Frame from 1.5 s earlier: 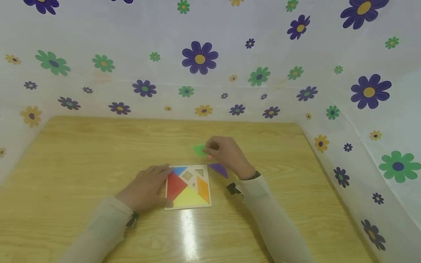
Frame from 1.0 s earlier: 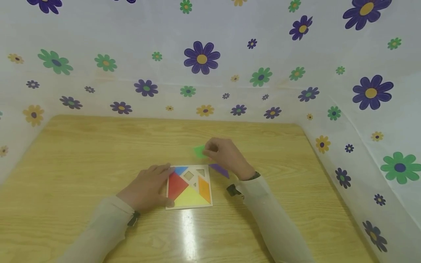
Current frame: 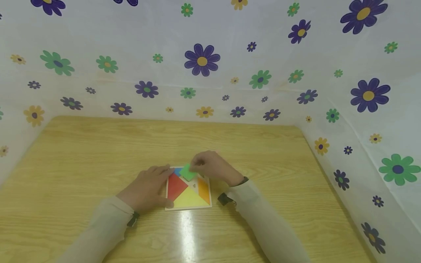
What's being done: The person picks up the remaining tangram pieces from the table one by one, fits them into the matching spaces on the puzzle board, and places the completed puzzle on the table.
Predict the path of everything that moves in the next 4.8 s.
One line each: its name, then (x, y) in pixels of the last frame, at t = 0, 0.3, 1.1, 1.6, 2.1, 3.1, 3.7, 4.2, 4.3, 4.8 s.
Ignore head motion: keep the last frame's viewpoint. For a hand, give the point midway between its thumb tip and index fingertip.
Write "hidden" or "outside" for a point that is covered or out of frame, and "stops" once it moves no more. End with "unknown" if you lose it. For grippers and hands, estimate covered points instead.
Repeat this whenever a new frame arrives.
right hand: (193, 169) (192, 171) (195, 173) (194, 173) (193, 172) (219, 150) (222, 160) (219, 161) (217, 157) (214, 158)

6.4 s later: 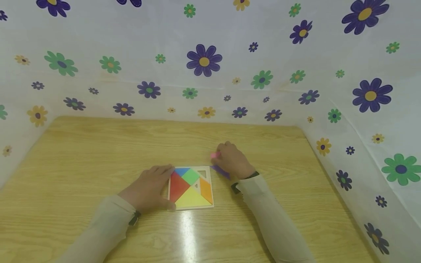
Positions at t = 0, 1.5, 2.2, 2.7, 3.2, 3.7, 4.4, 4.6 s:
small pink triangle tangram piece: (214, 156) (216, 156) (216, 158) (213, 157) (200, 176) (198, 182) stops
right hand: (217, 157) (220, 157) (219, 156) (215, 153) (202, 171) (200, 176) stops

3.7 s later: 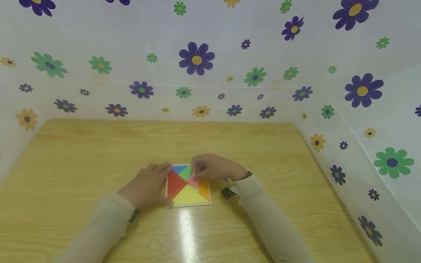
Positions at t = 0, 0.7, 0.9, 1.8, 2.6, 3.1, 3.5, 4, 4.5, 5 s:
right hand: (196, 175) (197, 176) (197, 177) (201, 177) (217, 165) (222, 170) (221, 172) (225, 172) (226, 171) (225, 167)

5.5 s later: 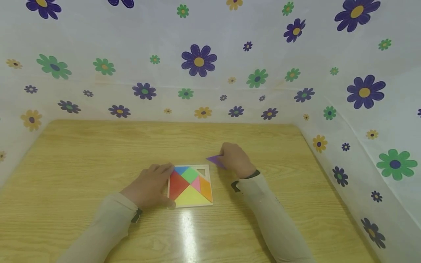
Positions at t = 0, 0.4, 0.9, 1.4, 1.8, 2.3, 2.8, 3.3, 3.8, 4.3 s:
purple triangle tangram piece: (217, 160) (217, 160) (208, 152) (205, 157) (203, 165) (202, 168) (202, 170) stops
right hand: (220, 158) (219, 159) (212, 152) (208, 156) (207, 163) stops

